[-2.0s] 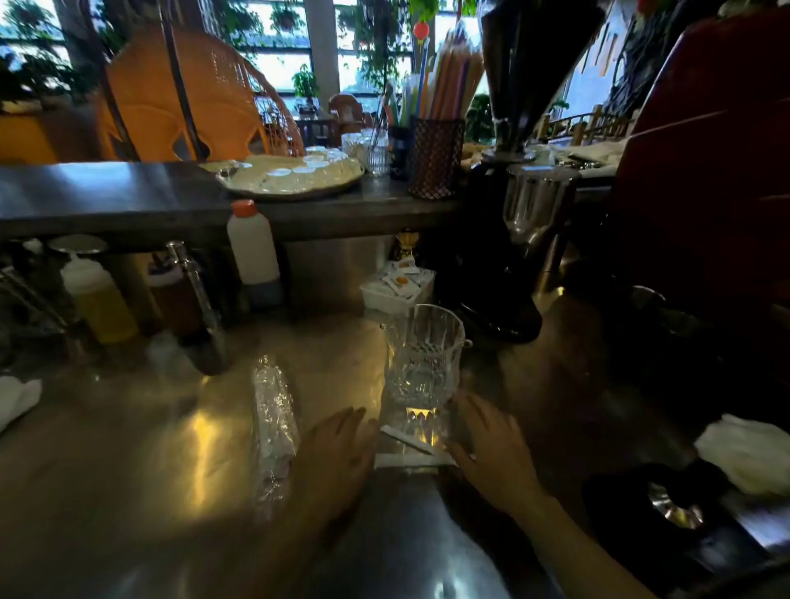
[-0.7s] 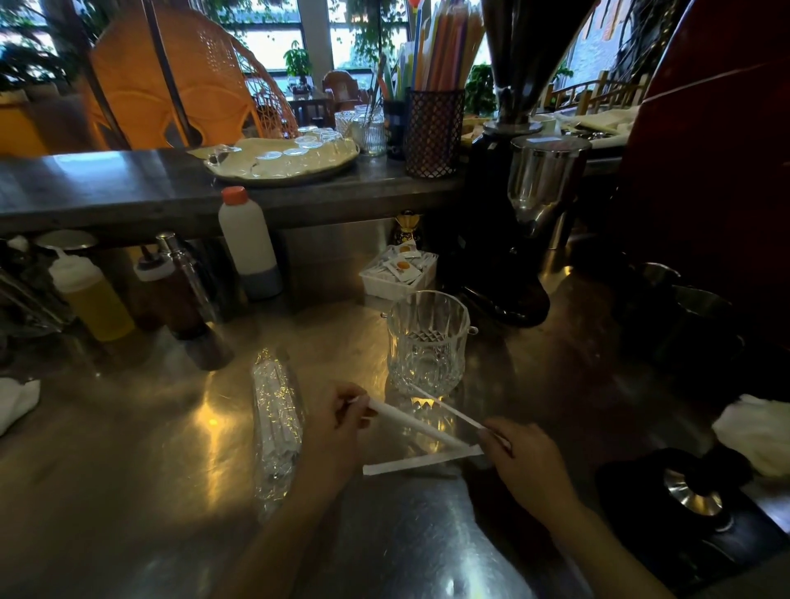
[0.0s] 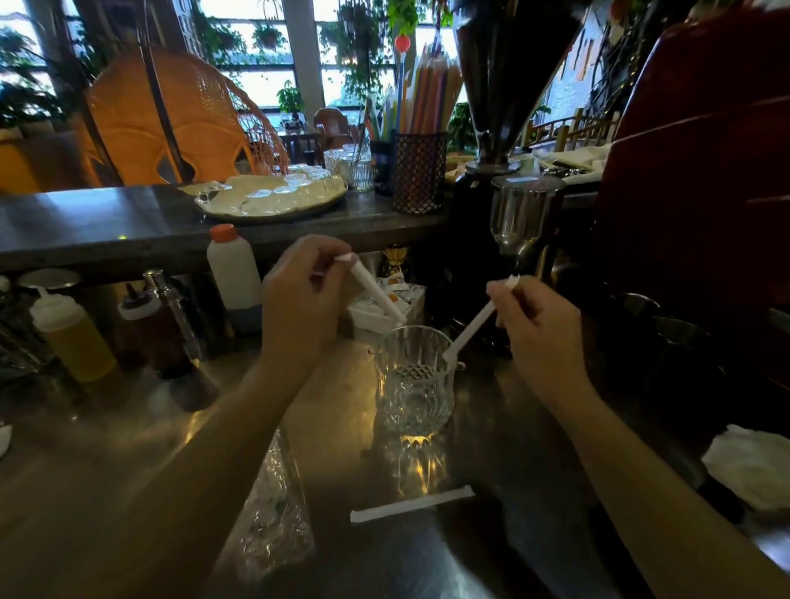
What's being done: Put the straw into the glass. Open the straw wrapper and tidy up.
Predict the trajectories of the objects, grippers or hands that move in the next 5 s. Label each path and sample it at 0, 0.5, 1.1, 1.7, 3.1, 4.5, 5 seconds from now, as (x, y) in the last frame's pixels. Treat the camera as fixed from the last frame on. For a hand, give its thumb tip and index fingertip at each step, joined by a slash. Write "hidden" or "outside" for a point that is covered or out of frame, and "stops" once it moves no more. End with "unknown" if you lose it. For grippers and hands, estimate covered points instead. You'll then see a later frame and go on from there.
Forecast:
white paper-wrapped straw: (377, 290) (398, 327) (407, 360) (407, 360) hidden hidden hidden
white paper-wrapped straw: (479, 320) (434, 332) hidden hidden hidden hidden hidden
white paper-wrapped straw: (411, 504) (411, 504) (411, 504) (411, 504) (401, 378) hidden hidden
clear plastic straw bag: (274, 513) (274, 513) (274, 513) (274, 513) (274, 513) (274, 513) (175, 476)
bundle of white wrapped straws: (272, 494) (272, 494) (272, 494) (272, 494) (272, 494) (272, 494) (256, 453)
left hand: (344, 257)/(351, 249) (398, 280)/(400, 283) (391, 304)/(386, 295) (366, 467)/(365, 450) (368, 530)/(354, 505) (313, 491)/(317, 484) (264, 496)/(261, 489)
right hand: (493, 287)/(486, 303) (428, 289)/(437, 306) (419, 312)/(425, 317) (409, 478)/(410, 473) (395, 410)/(386, 394) (321, 434)/(320, 437) (275, 473)/(281, 481)

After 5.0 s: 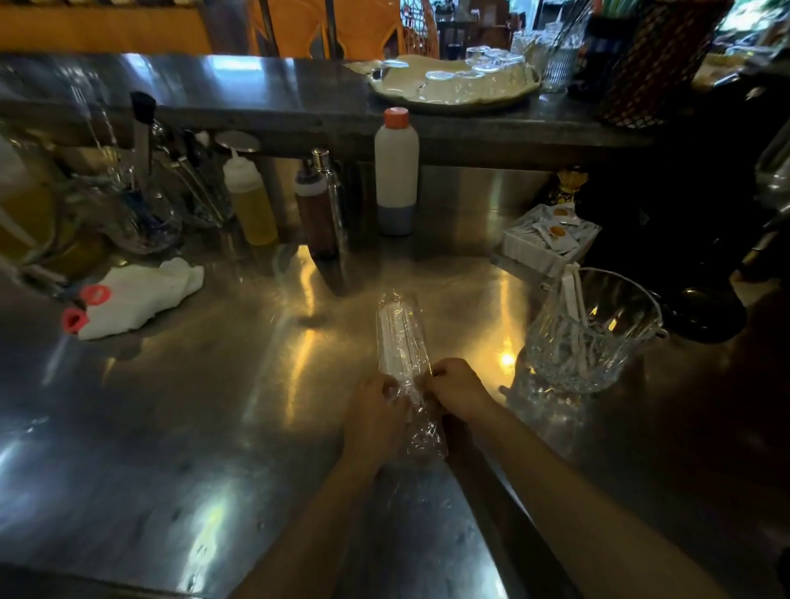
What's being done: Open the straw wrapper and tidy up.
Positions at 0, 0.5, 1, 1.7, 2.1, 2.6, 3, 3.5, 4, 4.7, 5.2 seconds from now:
clear plastic straw bag: (407, 371) (407, 376) (398, 389) (405, 377) (396, 398) (428, 407) (425, 388) (405, 409) (389, 414) (389, 411) (394, 417)
bundle of white wrapped straws: (404, 354) (397, 363) (387, 376) (368, 365) (348, 387) (368, 394) (364, 394) (320, 388) (289, 405) stops
left hand: (404, 396)/(401, 388) (412, 370)/(401, 383) (374, 396)/(360, 366) (411, 399)/(399, 384) (331, 425)/(344, 402) (347, 415)/(353, 406) (467, 421)/(462, 391) (354, 419)/(346, 393) (282, 435)/(280, 413) (346, 435)/(336, 409) (357, 359)/(358, 347)
right hand: (413, 378)/(420, 388) (408, 388)/(400, 398) (438, 411)/(431, 408) (455, 419)/(446, 404) (451, 424)/(441, 396) (497, 411)/(500, 411) (455, 420)/(442, 392) (450, 425)/(445, 385) (449, 426)/(445, 384) (449, 427)/(444, 391) (452, 508)/(437, 467)

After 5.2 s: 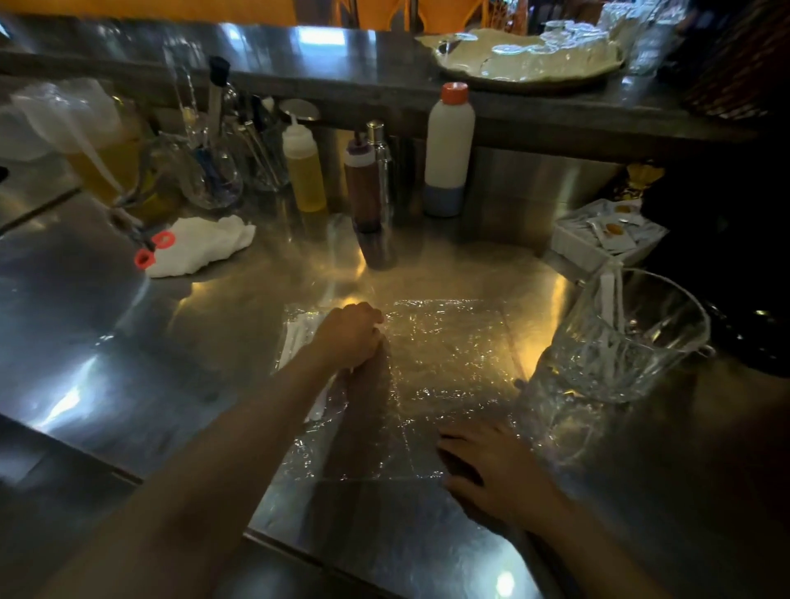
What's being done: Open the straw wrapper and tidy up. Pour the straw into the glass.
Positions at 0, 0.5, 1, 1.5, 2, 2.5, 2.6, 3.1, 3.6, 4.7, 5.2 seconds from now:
clear plastic straw bag: (401, 389) (412, 392) (415, 371) (441, 283) (418, 275) (451, 286) (449, 276) (426, 275) (440, 297) (440, 376) (428, 368)
bundle of white wrapped straws: (305, 361) (325, 408) (337, 422) (416, 381) (451, 371) (453, 373) (453, 364) (489, 358) (566, 364) (535, 404) (515, 394)
left hand: (378, 330)/(381, 319) (378, 323)/(371, 327) (352, 319)/(350, 327) (349, 281)/(355, 289) (550, 274)/(549, 282) (540, 209)/(545, 212) (524, 178)/(520, 184) (542, 222)/(536, 229) (517, 205)/(507, 214) (461, 274)/(462, 241) (395, 326)/(371, 273)
right hand: (443, 485)/(436, 445) (496, 452)/(487, 438) (486, 391)/(506, 357) (530, 288)/(549, 278) (525, 259)/(525, 255) (522, 304)/(520, 302) (532, 316)/(526, 314) (543, 287)/(540, 282) (647, 285)/(649, 285) (590, 350)/(623, 299) (548, 359)/(567, 316)

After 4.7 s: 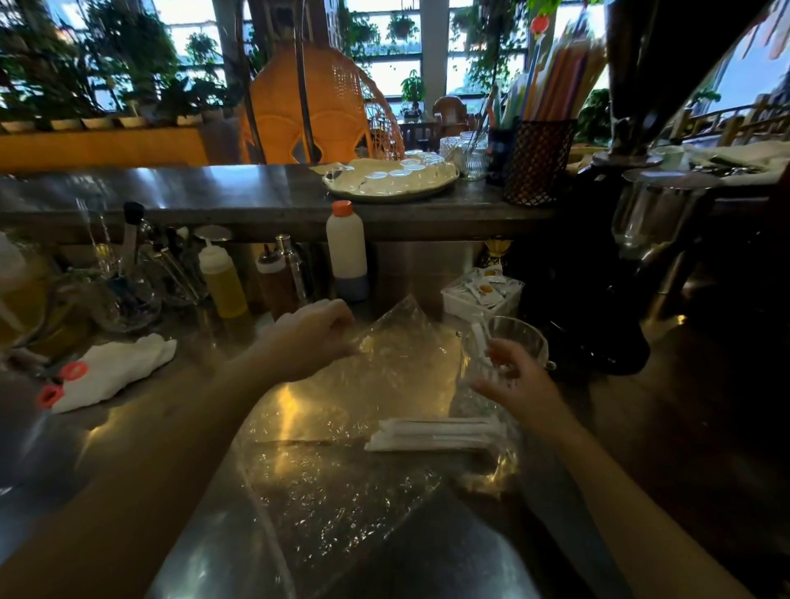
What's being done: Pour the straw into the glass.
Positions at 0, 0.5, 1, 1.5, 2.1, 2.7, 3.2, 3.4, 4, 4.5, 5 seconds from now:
clear plastic straw bag: (358, 432) (357, 435) (365, 431) (352, 349) (377, 372) (429, 326) (497, 283) (554, 257) (645, 216) (633, 223) (629, 229)
bundle of white wrapped straws: (434, 435) (426, 435) (424, 435) (386, 390) (407, 427) (442, 395) (523, 372) (590, 353) (680, 318) (655, 325) (590, 339)
left hand: (357, 343)/(355, 318) (320, 403)/(293, 360) (320, 385)/(325, 385) (303, 288)/(307, 293) (387, 318)/(381, 305) (444, 250)/(445, 260) (514, 179)/(512, 187) (557, 135)/(551, 143) (608, 93)/(604, 103) (585, 116)/(581, 129) (579, 134)/(575, 140)
right hand: (465, 381)/(480, 339) (444, 398)/(451, 360) (436, 364)/(447, 347) (457, 335)/(457, 336) (481, 363)/(483, 362) (518, 405)/(517, 397) (640, 377)/(632, 377) (742, 352)/(729, 352) outside outside outside

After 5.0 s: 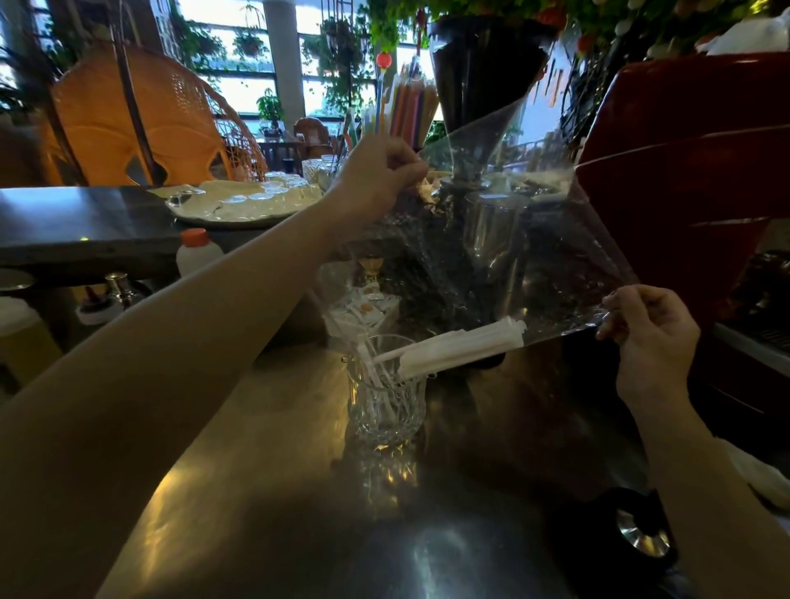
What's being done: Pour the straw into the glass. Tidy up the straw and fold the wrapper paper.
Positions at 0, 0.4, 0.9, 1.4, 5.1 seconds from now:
clear plastic straw bag: (475, 247) (482, 256) (484, 240) (471, 196) (258, 497)
bundle of white wrapped straws: (459, 348) (413, 361) (402, 364) (394, 371) (396, 382)
left hand: (424, 164)/(422, 169) (431, 167)/(427, 177) (421, 157)/(418, 165) (379, 129)/(378, 139) (163, 522)/(171, 515)
right hand: (628, 286)/(625, 289) (606, 305)/(606, 307) (501, 333)/(498, 331) (505, 283)/(500, 281) (407, 340)/(408, 344)

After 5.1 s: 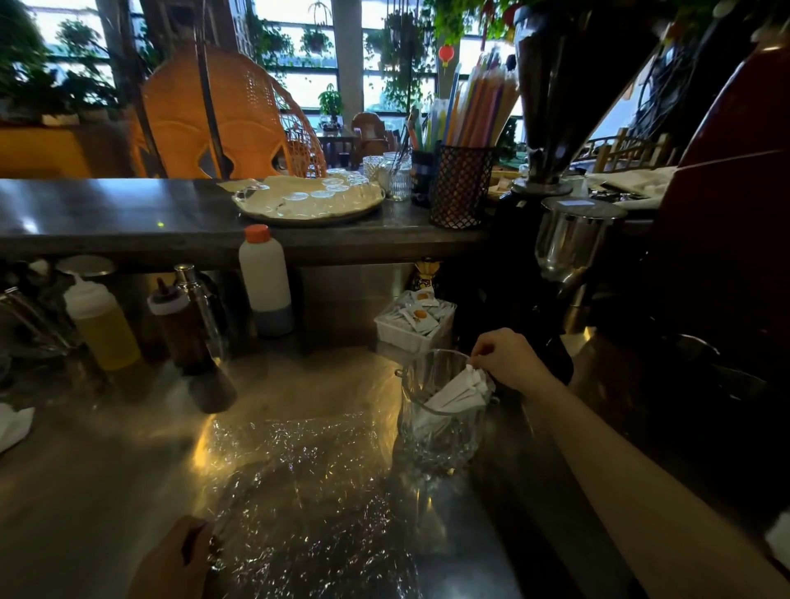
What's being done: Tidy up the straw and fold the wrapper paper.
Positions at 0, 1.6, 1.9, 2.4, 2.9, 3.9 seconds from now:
clear plastic straw bag: (302, 506) (294, 591) (295, 579) (308, 587) (311, 580) (314, 541)
left hand: (213, 521)/(220, 515) (195, 577)/(189, 579) (203, 594)/(199, 596) (207, 598)/(206, 588) (206, 565)/(206, 571) (199, 500)/(199, 509)
right hand: (468, 359)/(468, 363) (388, 521)/(390, 528) (380, 541)/(377, 520) (395, 520)/(395, 534) (397, 518)/(395, 518) (420, 443)/(400, 431)

